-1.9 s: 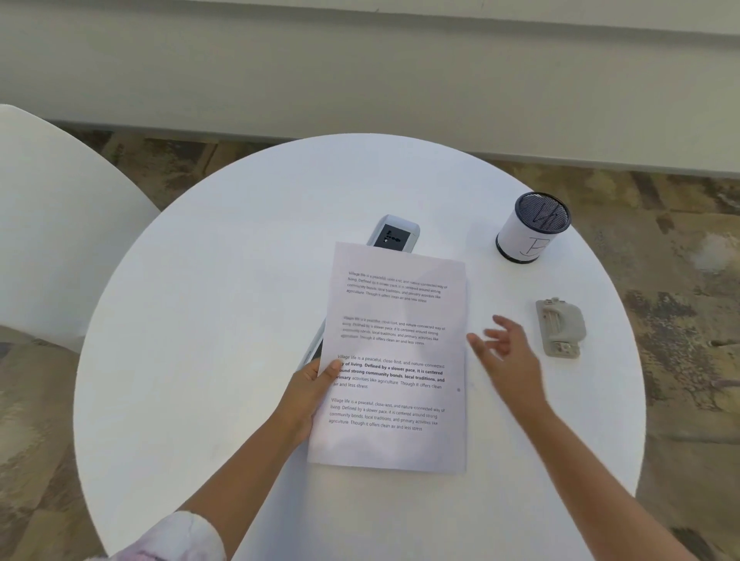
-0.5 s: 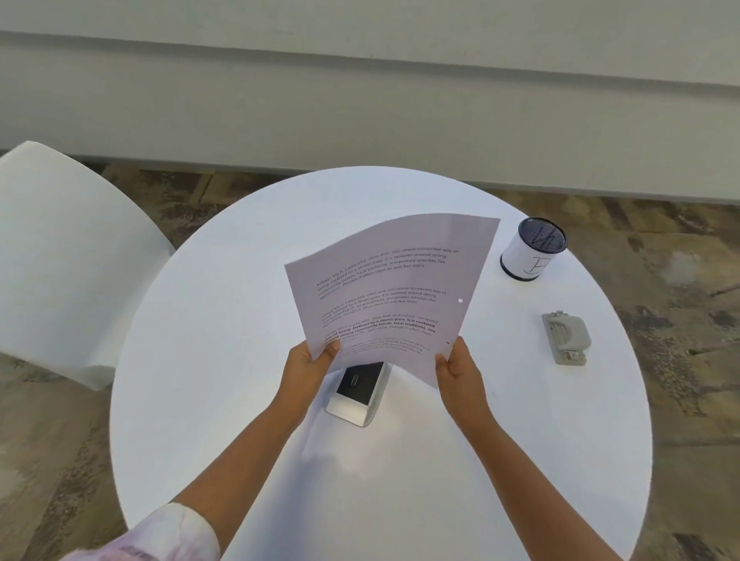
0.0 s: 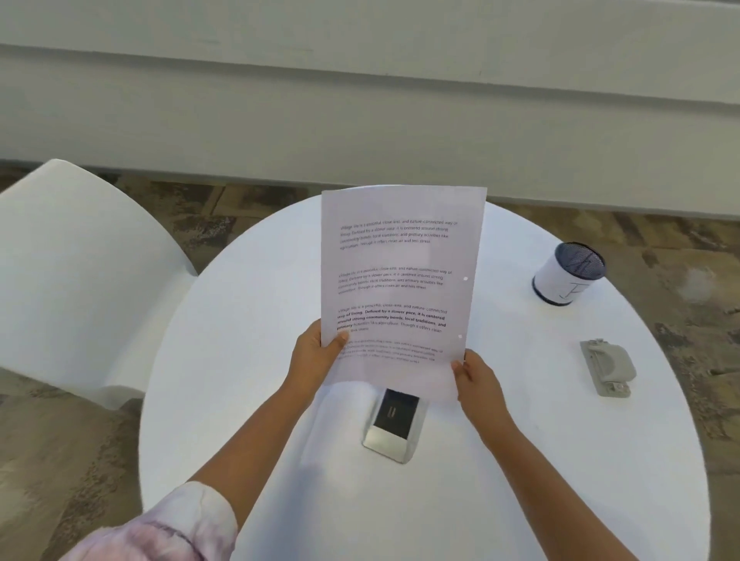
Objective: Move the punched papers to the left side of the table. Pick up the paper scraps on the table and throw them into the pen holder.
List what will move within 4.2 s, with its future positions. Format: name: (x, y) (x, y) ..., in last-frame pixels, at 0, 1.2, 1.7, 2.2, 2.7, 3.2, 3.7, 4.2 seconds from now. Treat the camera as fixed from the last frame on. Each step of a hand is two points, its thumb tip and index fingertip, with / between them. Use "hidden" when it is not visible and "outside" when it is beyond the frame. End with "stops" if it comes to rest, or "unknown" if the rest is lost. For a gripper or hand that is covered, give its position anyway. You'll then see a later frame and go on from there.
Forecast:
printed punched papers: (397, 289) (312, 268) stops
left hand: (347, 332)/(345, 320) (246, 296)/(244, 290) (246, 299)/(237, 292) (277, 320)/(275, 310) (390, 382)/(390, 367) (422, 407)/(413, 388) (428, 393)/(413, 378) (425, 392)/(409, 376)
right hand: (458, 361)/(446, 361) (350, 297)/(350, 299) (352, 303)/(362, 299) (395, 345)/(387, 332) (483, 425)/(470, 412) (551, 468)/(555, 450) (535, 434)/(540, 421) (533, 416)/(539, 417)

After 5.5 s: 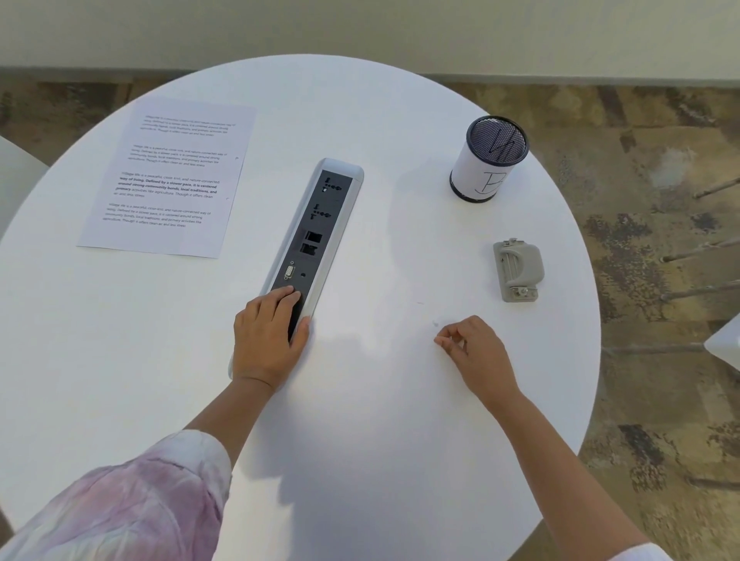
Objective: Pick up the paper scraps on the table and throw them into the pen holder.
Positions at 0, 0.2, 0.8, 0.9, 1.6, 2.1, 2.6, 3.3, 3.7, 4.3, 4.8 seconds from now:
tiny paper scrap: (437, 339) (459, 300) (506, 138) (503, 139) (501, 137) hidden hidden hidden hidden hidden hidden
tiny paper scrap: hidden hidden (419, 303) (419, 303) (419, 303) (419, 303) (419, 303) (418, 304) (427, 301) (448, 247) (510, 135)
right hand: (440, 336)/(439, 340) (458, 298)/(454, 304) (507, 132)/(501, 139) (505, 133)/(502, 140) (507, 125)/(499, 141) (504, 137)/(510, 134) (428, 288)/(429, 279) (426, 299)/(425, 303) (429, 294)/(428, 304) (449, 243)/(452, 249) (513, 130)/(507, 139)

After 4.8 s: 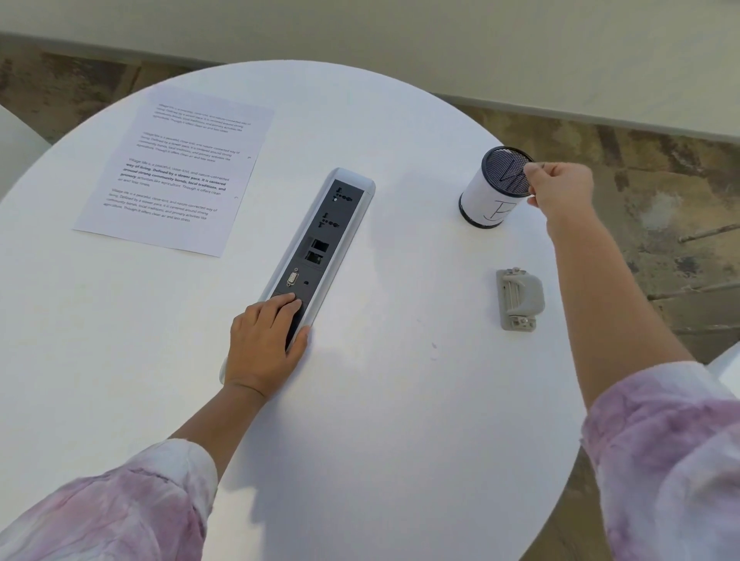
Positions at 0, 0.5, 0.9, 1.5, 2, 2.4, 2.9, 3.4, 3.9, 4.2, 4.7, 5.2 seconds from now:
tiny paper scrap: hidden hidden hidden (418, 321) (424, 307) (506, 177) (523, 173) hidden hidden hidden hidden hidden
tiny paper scrap: (435, 346) (435, 346) (435, 346) (435, 346) (435, 346) (435, 346) (435, 346) (435, 346) (433, 349) (433, 350) (455, 339) hidden
right hand: (529, 164)/(522, 172) (507, 173)/(517, 165) (432, 317)/(421, 312) (427, 316)/(424, 317) (426, 304)/(426, 310) (513, 167)/(508, 168) (524, 167)/(523, 170) (449, 305)/(443, 300) (439, 346)/(439, 344) (441, 340)/(440, 345) (457, 337)/(455, 346) (531, 211)/(528, 224)

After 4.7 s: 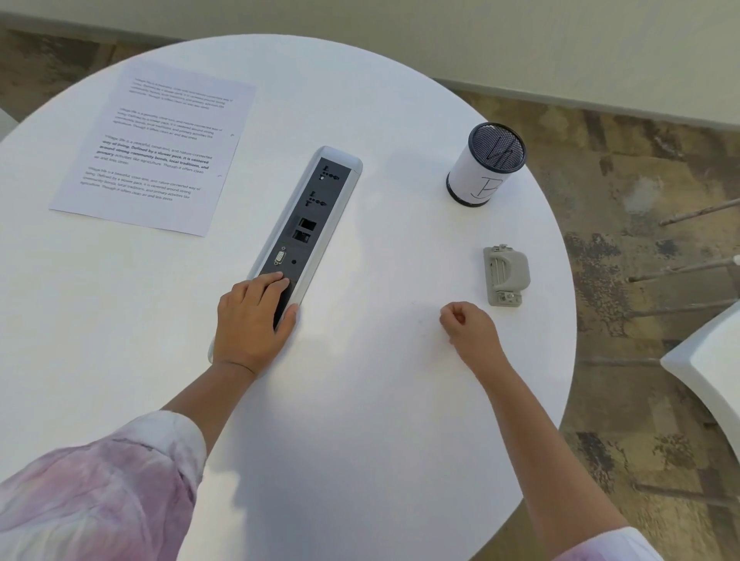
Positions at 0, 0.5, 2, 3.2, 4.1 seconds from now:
right hand: (444, 313)/(442, 321) (516, 184)/(512, 197) (423, 338)/(427, 332) (486, 204)/(489, 216) (505, 148)/(506, 154)

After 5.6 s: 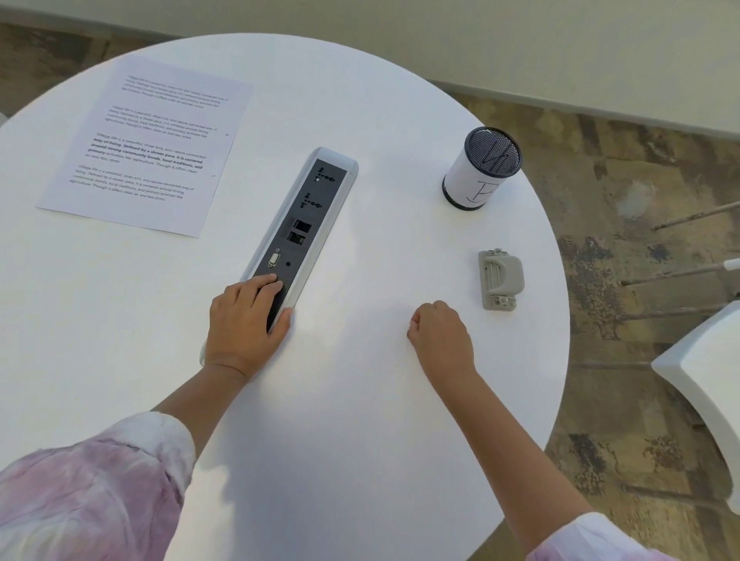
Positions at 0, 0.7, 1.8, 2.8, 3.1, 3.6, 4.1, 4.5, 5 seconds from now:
right hand: (426, 322)/(421, 323) (512, 146)/(500, 158) (421, 336)/(415, 328) (437, 320)/(434, 330) (456, 290)/(458, 296) (528, 142)/(531, 151) (512, 140)/(513, 148) (514, 145)/(505, 151) (442, 265)/(437, 265)

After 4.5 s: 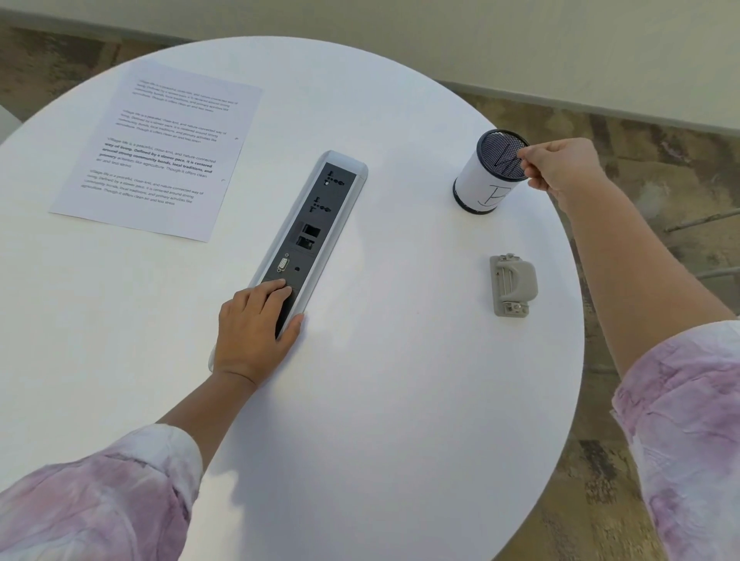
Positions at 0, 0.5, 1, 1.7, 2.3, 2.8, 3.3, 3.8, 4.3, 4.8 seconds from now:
right hand: (528, 149)/(518, 155) (454, 272)/(449, 271) (458, 360)/(455, 356) (454, 351)/(454, 355) (518, 177)/(525, 189) (519, 144)/(523, 163) (523, 147)/(516, 158) (428, 276)/(424, 268) (421, 316)/(425, 312) (425, 311)/(423, 314)

